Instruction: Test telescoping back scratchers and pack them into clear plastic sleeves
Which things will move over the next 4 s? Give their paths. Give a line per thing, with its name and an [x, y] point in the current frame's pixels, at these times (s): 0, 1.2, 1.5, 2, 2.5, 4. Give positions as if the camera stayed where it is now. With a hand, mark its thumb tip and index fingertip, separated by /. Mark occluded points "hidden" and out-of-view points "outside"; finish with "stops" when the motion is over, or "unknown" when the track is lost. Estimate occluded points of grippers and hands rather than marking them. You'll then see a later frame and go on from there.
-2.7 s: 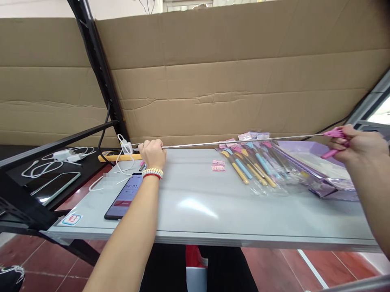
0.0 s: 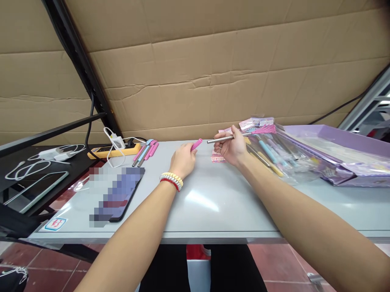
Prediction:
pink telescoping back scratcher: [235, 136] [228, 140] [223, 142] [212, 143] [207, 148] [200, 144]
pink handle grip: [194, 147] [196, 152] [193, 153] [184, 148] [188, 151] [214, 150]
left hand: [193, 149]/[196, 149] [198, 153]/[199, 155] [200, 153]/[193, 159] [187, 151]/[180, 152] [178, 156]/[176, 155] [182, 135]/[183, 139]
right hand: [232, 123]/[219, 137] [217, 136]/[218, 144] [216, 130]/[214, 146] [241, 126]/[238, 130] [215, 144]/[221, 141] [203, 149]/[207, 154]

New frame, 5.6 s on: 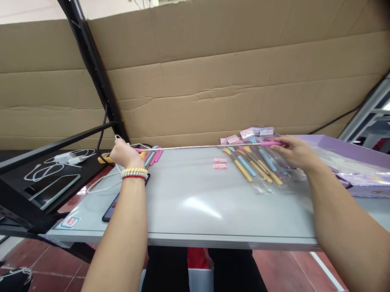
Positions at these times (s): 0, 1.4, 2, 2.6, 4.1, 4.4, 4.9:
pink telescoping back scratcher: [201, 147] [212, 160] [217, 160] [241, 152] [225, 175] [221, 171] [222, 170]
pink handle grip: [274, 144] hidden hidden [237, 166] [240, 185] [239, 183] [238, 179]
left hand: [120, 141]/[120, 145] [205, 154]/[201, 148] [208, 157]/[206, 161] [214, 169]/[210, 161] [201, 170]/[197, 174] [206, 175]/[197, 174] [199, 170]/[196, 172]
right hand: [268, 145]/[268, 145] [215, 165]/[217, 171] [219, 162]/[215, 165] [238, 140]/[238, 148] [222, 176]/[220, 170] [220, 172]/[218, 168] [223, 174]/[221, 170]

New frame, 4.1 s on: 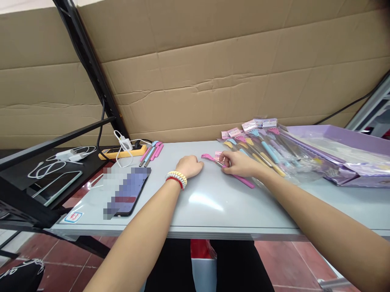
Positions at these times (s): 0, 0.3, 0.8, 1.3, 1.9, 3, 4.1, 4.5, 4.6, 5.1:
pink telescoping back scratcher: [227, 168] [222, 165] [223, 163] [223, 164] [223, 164] [223, 165] [224, 165] [222, 158] [222, 156] [216, 161]
pink handle grip: [242, 178] [241, 176] [240, 172] [239, 172] [237, 171] [239, 173] [239, 173] [235, 170] [234, 168] [221, 176]
left hand: [202, 164]/[198, 168] [207, 169]/[198, 169] [200, 164]/[197, 166] [174, 154]/[163, 152] [174, 155]/[167, 155] [174, 155]/[169, 156] [202, 163]/[202, 157] [200, 156]/[200, 152] [198, 152]/[199, 150] [217, 150]/[213, 159]
right hand: [224, 169]/[221, 163] [221, 166]/[220, 162] [224, 167]/[223, 163] [223, 166]/[224, 164] [223, 165]/[224, 163] [222, 169]/[227, 168] [222, 168]/[229, 168] [220, 161]/[229, 166] [220, 156]/[227, 164] [215, 161]/[216, 172]

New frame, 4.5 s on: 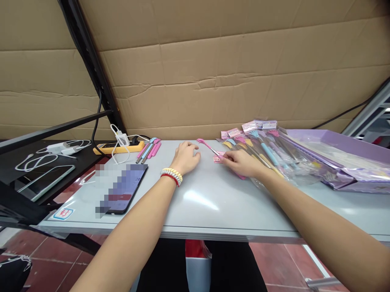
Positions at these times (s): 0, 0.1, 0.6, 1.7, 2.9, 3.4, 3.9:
pink telescoping back scratcher: [221, 157] [221, 155] [215, 161] [192, 151] [192, 151] stops
pink handle grip: [234, 170] [233, 168] [220, 176] hidden hidden hidden hidden
left hand: [199, 155]/[199, 151] [197, 150]/[198, 148] [217, 149]/[213, 158] [191, 154]/[193, 159] [192, 155]/[193, 162] [193, 155]/[194, 161] [193, 156]/[196, 155]
right hand: [219, 160]/[228, 166] [220, 155]/[226, 164] [214, 161]/[215, 171] [231, 151]/[232, 155] stops

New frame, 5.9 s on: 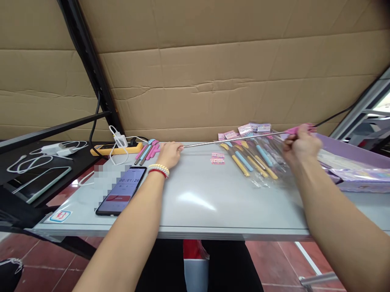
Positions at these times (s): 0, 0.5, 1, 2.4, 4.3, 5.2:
pink telescoping back scratcher: [235, 140] [207, 150] [239, 141] [228, 139] [240, 143] [197, 154]
left hand: [180, 146]/[182, 147] [207, 150]/[205, 153] [165, 142]/[167, 145] [186, 141]/[186, 148] [180, 149]/[181, 154] [201, 153]/[200, 158]
right hand: [304, 118]/[300, 133] [223, 143]/[225, 153] [341, 137]/[329, 139] [295, 125]/[284, 135] [341, 135]/[325, 136] [237, 143]/[237, 152]

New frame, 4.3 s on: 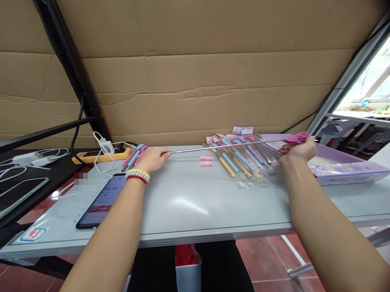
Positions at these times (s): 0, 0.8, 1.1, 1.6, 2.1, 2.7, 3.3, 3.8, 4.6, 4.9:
pink telescoping back scratcher: [225, 146] [186, 158] [182, 158] [184, 157] [184, 158] [184, 158] [169, 144] [186, 154] [207, 153] [207, 160]
pink handle grip: hidden [167, 161] [163, 164] [165, 165] [166, 165] [166, 165] [180, 167] [193, 169] [215, 163] [217, 169]
clear plastic sleeve: hidden hidden hidden hidden hidden [289, 140] [196, 157] [184, 158] [183, 161] [177, 160]
left hand: [169, 154]/[170, 159] [190, 157]/[190, 161] [187, 157]/[187, 161] [189, 156]/[189, 161] [189, 157]/[189, 162] [189, 156]/[189, 160] [170, 142]/[173, 148] [187, 148]/[189, 150] [201, 177]/[195, 169] [200, 173]/[193, 170]
right hand: [310, 135]/[297, 137] [222, 146]/[224, 155] [286, 135]/[284, 137] [303, 165]/[302, 165] unknown

